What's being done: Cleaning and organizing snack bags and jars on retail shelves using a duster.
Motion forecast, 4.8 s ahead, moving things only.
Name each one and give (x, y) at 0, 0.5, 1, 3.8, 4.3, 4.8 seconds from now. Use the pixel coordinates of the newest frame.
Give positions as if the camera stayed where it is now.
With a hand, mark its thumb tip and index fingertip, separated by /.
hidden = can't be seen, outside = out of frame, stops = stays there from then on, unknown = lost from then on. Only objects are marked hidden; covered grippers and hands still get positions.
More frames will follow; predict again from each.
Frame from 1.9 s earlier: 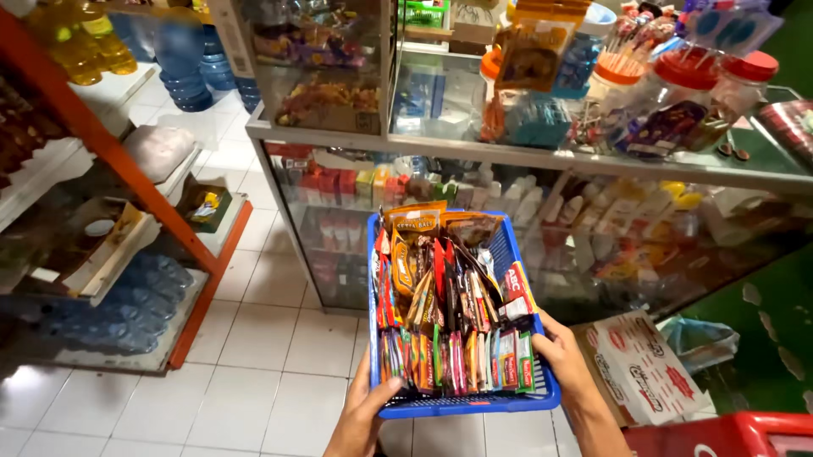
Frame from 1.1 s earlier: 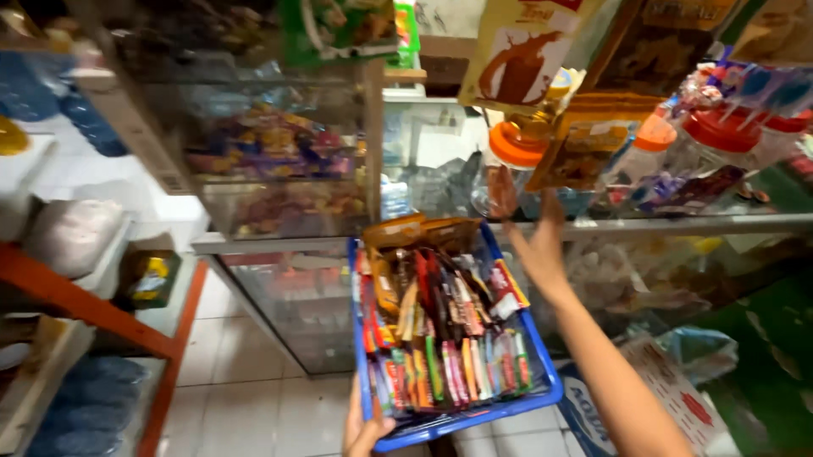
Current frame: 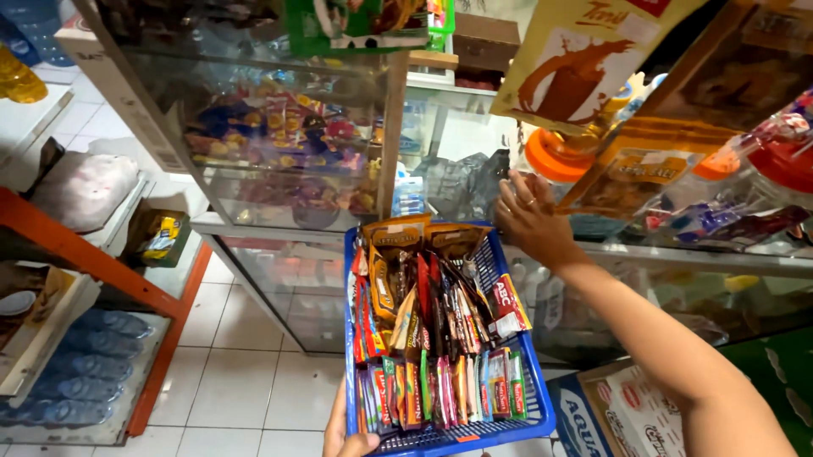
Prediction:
blue basket of sachets: (438, 336) (454, 333) (477, 329) hidden hidden (459, 324)
stacked orange-lid and yellow-lid jars: (556, 163) (564, 158) (561, 163) (539, 153) (545, 178) (606, 254)
left hand: (370, 438)/(357, 367) (383, 438)/(371, 362) (406, 431)/(391, 353) unknown
right hand: (506, 216)/(502, 201) (511, 219)/(508, 202) (545, 263)/(539, 239) (506, 163)/(567, 143) (521, 197)/(559, 173) (576, 286)/(637, 250)

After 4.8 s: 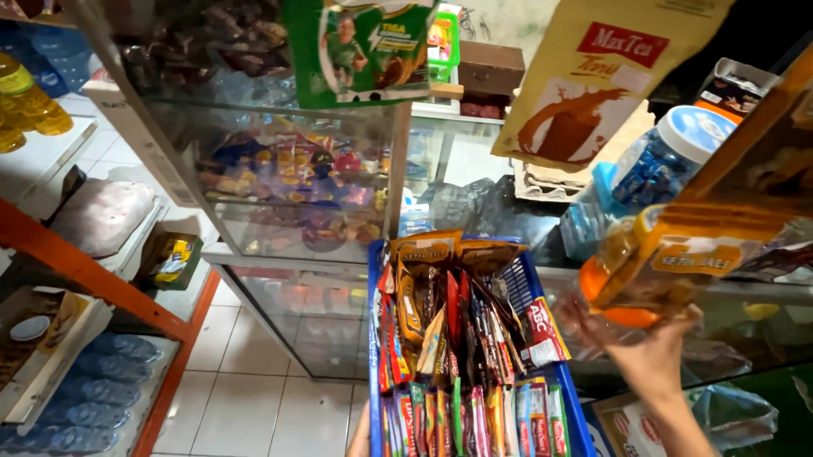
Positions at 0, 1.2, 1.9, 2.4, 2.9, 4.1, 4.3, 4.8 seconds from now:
blue basket of sachets: (467, 355) (484, 221) (489, 202) (493, 202) (478, 198) (432, 132) (428, 129) (476, 180)
stacked orange-lid and yellow-lid jars: (616, 289) (669, 370) (644, 365) (640, 355) (635, 345) (643, 282) (612, 240) (570, 188)
left hand: (376, 419)/(385, 400) (457, 306)/(407, 271) (494, 273)/(506, 253) (490, 271)/(504, 256) (460, 262)/(476, 250) (452, 182)/(449, 170) (461, 186)/(453, 174) (467, 193)/(451, 177)
right hand: (586, 323)/(648, 286) (638, 393)/(725, 382) (676, 374)/(694, 351) unknown

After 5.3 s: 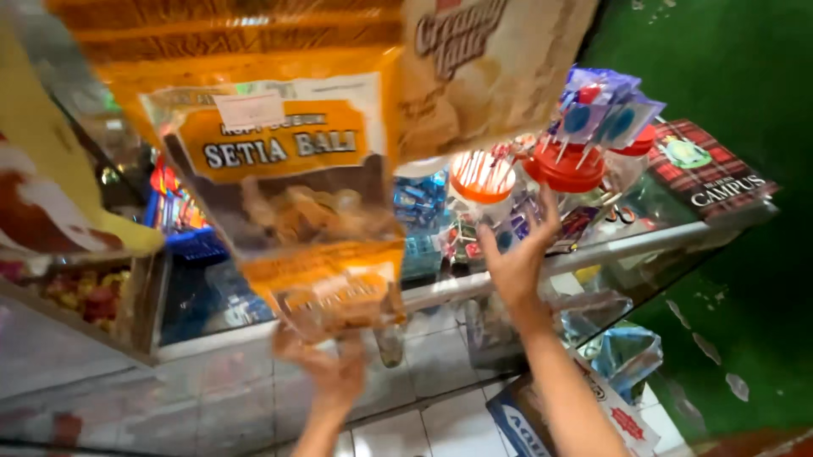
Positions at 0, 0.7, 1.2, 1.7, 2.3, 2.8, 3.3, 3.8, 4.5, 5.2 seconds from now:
stacked orange-lid and yellow-lid jars: (314, 223) (326, 221) (326, 221) (326, 221) (326, 221) (326, 221) (326, 221) (311, 229) (344, 224) (312, 234)
blue candy jar with teal box: (419, 201) (413, 222) (413, 200) (405, 235) (400, 228) (407, 217) (415, 206) stops
orange-lid lollipop jar: (475, 209) (494, 224) (672, 249) (691, 182) (659, 251) (488, 220) (481, 220) stops
small red-lid candy jar: (622, 163) (622, 163) (622, 163) (622, 163) (622, 163) (622, 163) (622, 163) (622, 163) (626, 160) (636, 186)
left hand: (354, 329)/(297, 319) (452, 259)/(378, 243) (448, 260)/(362, 238) (438, 290)/(355, 269) (441, 285)/(352, 275) (448, 270)/(363, 266) (415, 283)/(354, 280) (347, 273)/(303, 260) (356, 283)/(309, 245) (315, 294)/(335, 280)
right hand: (482, 226)/(547, 190) (481, 216)/(530, 172) (674, 247)/(755, 200) (691, 173)/(766, 146) (683, 258)/(760, 185) (473, 222)/(519, 176) (535, 236)/(612, 215) (525, 236)/(605, 203) (596, 188)/(660, 153) (627, 227)/(657, 190)

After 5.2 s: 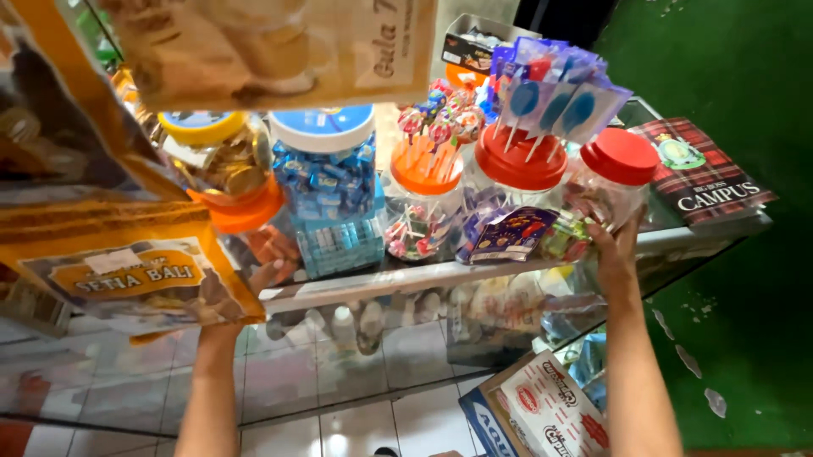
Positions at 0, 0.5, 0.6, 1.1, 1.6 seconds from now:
stacked orange-lid and yellow-lid jars: (244, 209) (253, 212) (260, 206) (260, 206) hidden
left hand: (250, 276)/(273, 263) (311, 273)/(209, 256) (312, 272)/(206, 247) (301, 274)/(203, 256) (335, 361)/(252, 364)
right hand: (592, 228)/(631, 190) (482, 256)/(539, 227) (474, 248)/(525, 217) (603, 201)/(660, 186) (540, 269)/(587, 252)

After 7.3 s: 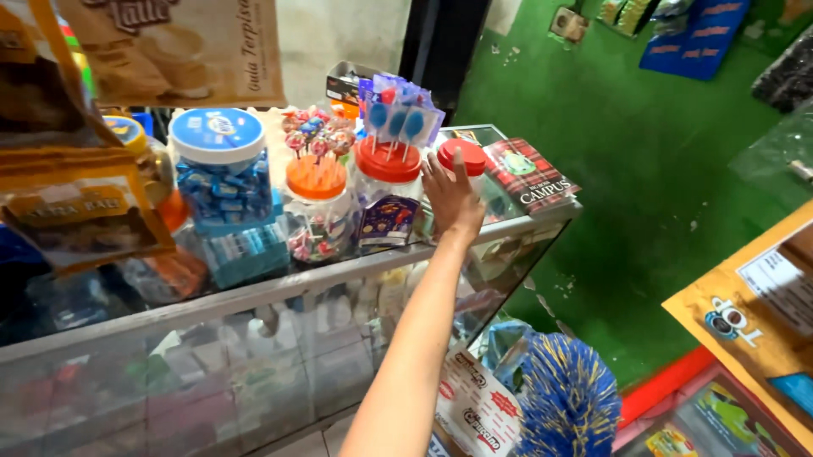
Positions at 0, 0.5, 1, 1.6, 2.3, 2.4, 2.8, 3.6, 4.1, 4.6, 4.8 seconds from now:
small red-lid candy jar: (457, 178) (480, 233) (386, 387) outside outside outside outside outside outside outside outside
blue and yellow duster: hidden hidden (480, 419) outside outside outside outside outside outside outside outside
left hand: (481, 187)/(452, 147) (494, 252)/(481, 215) (394, 415)/(366, 371) outside outside outside outside outside outside outside outside

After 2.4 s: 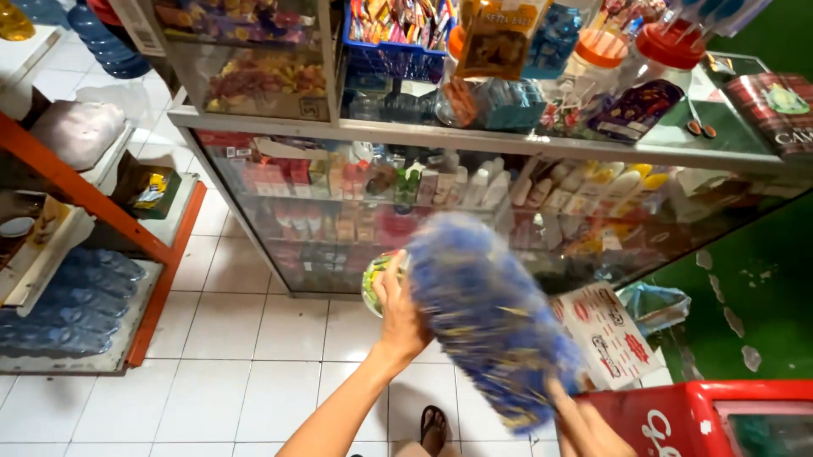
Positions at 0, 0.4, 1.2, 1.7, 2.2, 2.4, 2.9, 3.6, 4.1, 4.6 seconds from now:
small red-lid candy jar: (387, 282) (429, 301) (377, 299) (362, 296) (372, 291) (384, 306) (402, 347) (436, 397) (465, 432) (470, 434)
blue and yellow duster: (489, 317) (530, 276) (479, 326) (475, 329) (481, 345) (499, 313) (456, 321) (478, 368) (502, 329) (491, 311)
left hand: (449, 308)/(433, 264) (444, 333)/(433, 309) (407, 332)/(413, 320) (412, 324)/(405, 298) (405, 312)/(339, 270) (407, 336)/(345, 281) (423, 386)/(376, 313) (418, 393)/(411, 368) (449, 426)/(444, 396) (452, 428)/(446, 392)
right hand: (568, 409)/(560, 381) (579, 357)/(583, 329) (567, 405)/(565, 381) (569, 430)/(551, 395) (562, 430)/(561, 428) (550, 407)/(550, 407) (523, 402)/(522, 374) (503, 425)/(513, 408) (506, 425)/(493, 413) (471, 454)/(496, 399)

